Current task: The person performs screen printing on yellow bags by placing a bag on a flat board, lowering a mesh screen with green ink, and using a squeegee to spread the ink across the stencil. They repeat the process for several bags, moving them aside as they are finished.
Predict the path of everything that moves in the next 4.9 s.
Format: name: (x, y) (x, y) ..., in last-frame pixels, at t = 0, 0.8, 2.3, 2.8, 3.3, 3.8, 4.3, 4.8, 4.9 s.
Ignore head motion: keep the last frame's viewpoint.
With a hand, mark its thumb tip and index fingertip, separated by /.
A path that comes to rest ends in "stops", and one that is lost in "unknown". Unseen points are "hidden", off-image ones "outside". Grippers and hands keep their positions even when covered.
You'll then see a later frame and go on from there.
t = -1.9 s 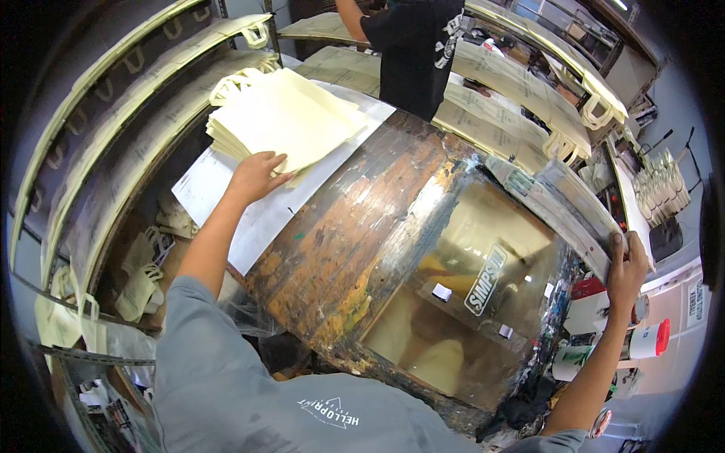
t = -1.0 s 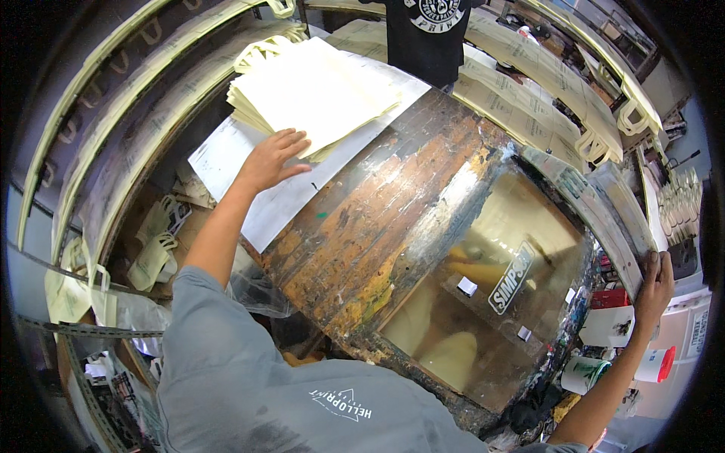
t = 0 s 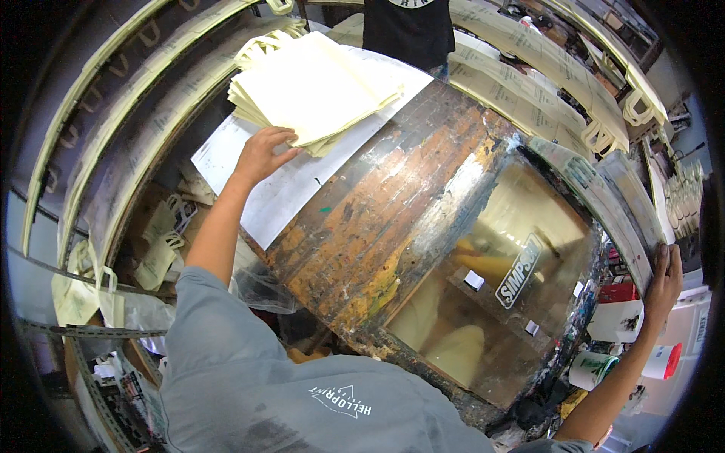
screen printing frame with green mesh: (597, 207) (600, 216) (598, 206) (602, 209) (627, 233) (655, 266) (649, 259) (612, 235) (612, 234)
wooden squeegee: (634, 204) (616, 186) (628, 188) (625, 186) (636, 203) (657, 222) (651, 217) (609, 239) (601, 243)
pale yellow tote bag: (314, 88) (492, 202) (372, 163) (342, 95) (474, 145) stops
pale yellow tote bag: hidden hidden (532, 242) (532, 242) (524, 249) (516, 252) stops
left hand: (297, 149)/(293, 134) (477, 249)/(493, 245) (306, 110)/(280, 102) (266, 56)/(243, 47) (554, 233)/(560, 197) (541, 235)/(550, 195) (544, 237)/(554, 198) (549, 244)/(561, 208) (551, 245)/(562, 207)
right hand: (666, 249)/(665, 256) (651, 235)/(655, 249) (661, 229)/(662, 241) (658, 233)/(662, 243) (660, 224)/(657, 255) (675, 228)/(665, 254) (672, 225)/(661, 253) (698, 229)/(661, 236) (687, 237)/(660, 237)

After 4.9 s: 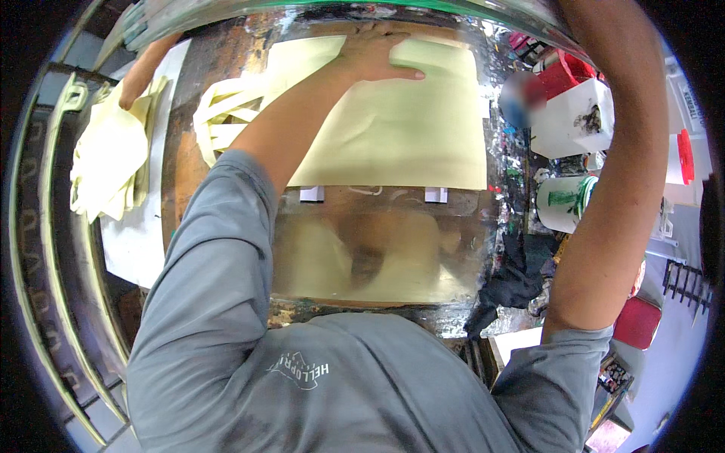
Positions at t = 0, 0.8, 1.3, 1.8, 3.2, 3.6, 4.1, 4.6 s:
screen printing frame with green mesh: (351, 7) (363, 91) (353, 97) (367, 97) (365, 117) (365, 117) (365, 117) (349, 84)
wooden squeegee: (366, 36) (371, 118) (377, 126) (382, 83) (378, 48) (375, 127) (375, 190) (349, 26)
pale yellow tote bag: (383, 119) (237, 122) stops
left hand: (416, 78)/(404, 30) (317, 198)/(270, 150) (329, 213)/(274, 166) (324, 221)/(270, 173) (378, 61)/(334, 44) (377, 148)/(328, 122) (322, 213)/(282, 172) (261, 138)/(217, 109)

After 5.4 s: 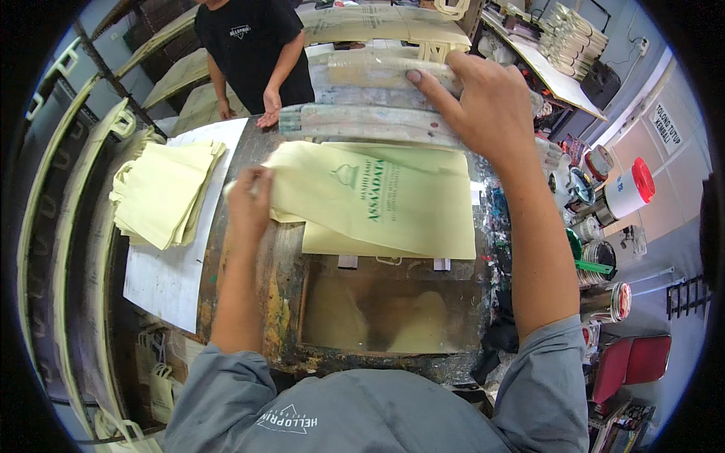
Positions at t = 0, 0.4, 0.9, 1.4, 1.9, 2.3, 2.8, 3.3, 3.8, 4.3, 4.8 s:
screen printing frame with green mesh: (391, 125) (385, 124) (420, 118) (425, 106) (402, 113) (390, 111) (398, 185) (402, 194) stops
wooden squeegee: (397, 75) (391, 78) (408, 74) (399, 67) (394, 78) (391, 85) (400, 197) (403, 225) (399, 124) (394, 141) (397, 230)
pale yellow tote bag: (368, 195) (224, 189) (127, 77) (127, 77) (127, 77) (127, 77) hidden hidden hidden hidden hidden
pale yellow tote bag: (379, 246) (379, 246) (379, 246) (409, 196) (390, 202) (301, 191) stops
left hand: (267, 175)/(261, 174) (142, 198)/(127, 202) (431, 253)/(431, 227) (428, 253)/(428, 228) (434, 247)/(425, 211) (348, 261)/(342, 222) (354, 260)/(320, 215) (353, 286)/(316, 241) (355, 240)/(323, 179) (396, 151)/(364, 139) (397, 237)/(362, 220)
right hand: (413, 81)/(462, 86) (414, 77)/(461, 79) (403, 50)/(460, 76) (406, 45)/(448, 70) (401, 47)/(447, 55) (402, 61)/(447, 44) (430, 221)/(439, 188) (421, 233)/(426, 217) (415, 140)/(414, 117) (411, 157)/(416, 136) (417, 240)/(419, 217)

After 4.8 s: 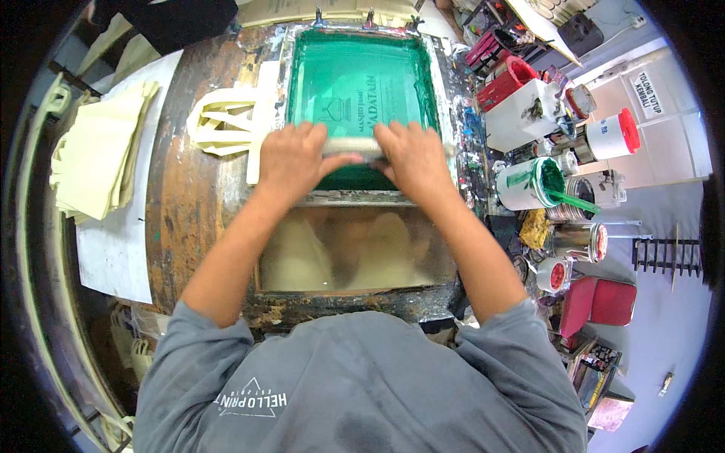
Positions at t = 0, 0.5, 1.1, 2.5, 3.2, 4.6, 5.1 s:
screen printing frame with green mesh: (362, 108) (362, 107) (366, 38) (347, 14) (354, 101) (362, 104) (362, 104)
wooden squeegee: (357, 148) (358, 188) outside outside (368, 169) (356, 57) (359, 120)
pale yellow tote bag: (244, 122) (244, 122) (354, 120) hidden hidden hidden hidden
left hand: (357, 156)/(315, 140) (291, 219)/(260, 180) (273, 155)/(241, 149) (340, 139)/(283, 92) (309, 212)/(265, 166) (361, 62)/(321, 54) (362, 134)/(316, 121)
right hand: (380, 160)/(383, 133) (367, 210)/(381, 179) outside/(449, 5) outside (387, 185)/(392, 162) (376, 71)/(381, 48) (380, 134)/(381, 108)

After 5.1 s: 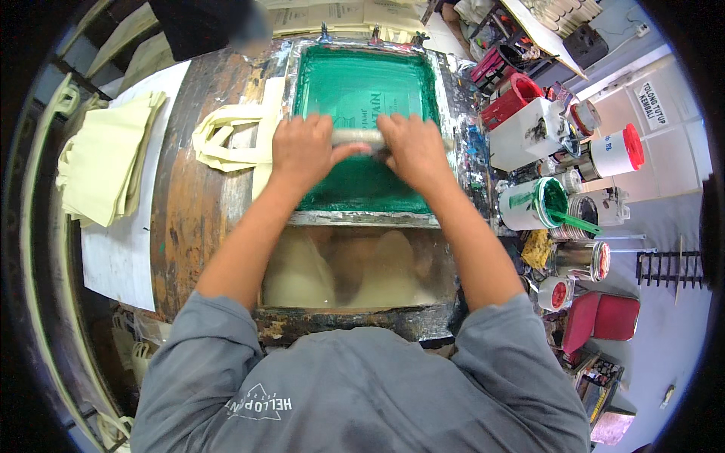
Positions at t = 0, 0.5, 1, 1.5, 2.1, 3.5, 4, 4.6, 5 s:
screen printing frame with green mesh: (365, 127) (365, 127) (358, 112) (353, 44) (356, 37) (361, 115) (365, 128) stops
wooden squeegee: (362, 139) (366, 201) (362, 80) outside outside (368, 70) (368, 184) (360, 51) (360, 59)
pale yellow tote bag: (247, 136) (247, 136) (247, 136) (352, 131) (350, 126) hidden hidden hidden hidden
left hand: (365, 154)/(320, 140) (312, 227)/(268, 182) (276, 159)/(229, 132) (248, 152)/(241, 150) (251, 134)/(244, 136) (287, 144)/(265, 107) (315, 235)/(268, 188) (311, 216)/(256, 156) (365, 64)/(332, 53)
right hand: (384, 153)/(385, 127) (386, 218)/(384, 191) (383, 97)/(427, 74) outside/(440, 7) outside (391, 93)/(417, 55) (391, 196)/(393, 173) (380, 70)/(381, 41) (381, 76)/(380, 53)

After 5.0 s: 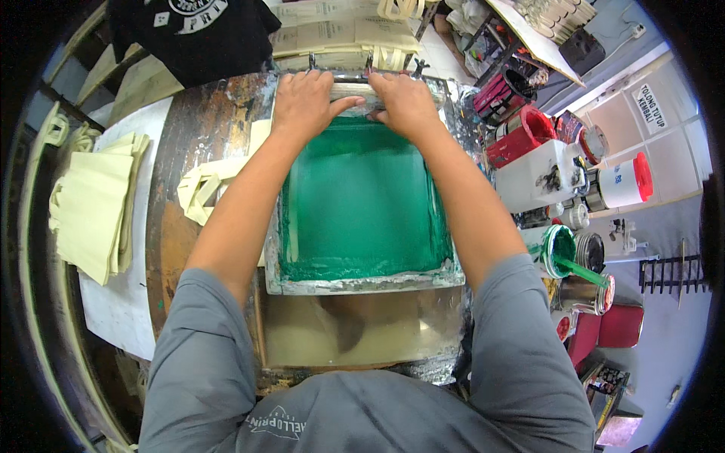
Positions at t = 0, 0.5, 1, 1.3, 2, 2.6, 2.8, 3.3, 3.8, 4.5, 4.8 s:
screen printing frame with green mesh: (362, 187) (362, 187) (358, 181) (327, 196) (355, 92) (376, 67) (361, 65) (358, 187) (357, 178) stops
wooden squeegee: (353, 94) (361, 219) (366, 272) (343, 161) (362, 17) (360, 132) (359, 154) (359, 191) (365, 247) (369, 249) (368, 236)
pale yellow tote bag: (221, 181) (221, 181) (221, 181) (221, 181) (278, 171) (179, 190) (179, 190) hidden hidden hidden hidden
pale yellow tote bag: hidden hidden hidden hidden (426, 248) (426, 248) (360, 209) (240, 192) stops
left hand: (359, 102)/(322, 89) (362, 233)/(320, 220) (303, 302)/(258, 260) (279, 249)/(214, 208) (155, 175)/(150, 170) (405, 302)/(401, 245) (412, 302)/(404, 240) (311, 280)/(267, 229) (319, 297)/(262, 245) stops
right hand: (377, 112)/(375, 86) (387, 234)/(387, 207) (372, 302)/(390, 271) (374, 196)/(443, 149) outside/(471, 38) outside/(472, 24) outside/(451, 8) (398, 221)/(409, 178) (398, 268)/(403, 237) (392, 269)/(398, 240) (391, 253)/(391, 229)

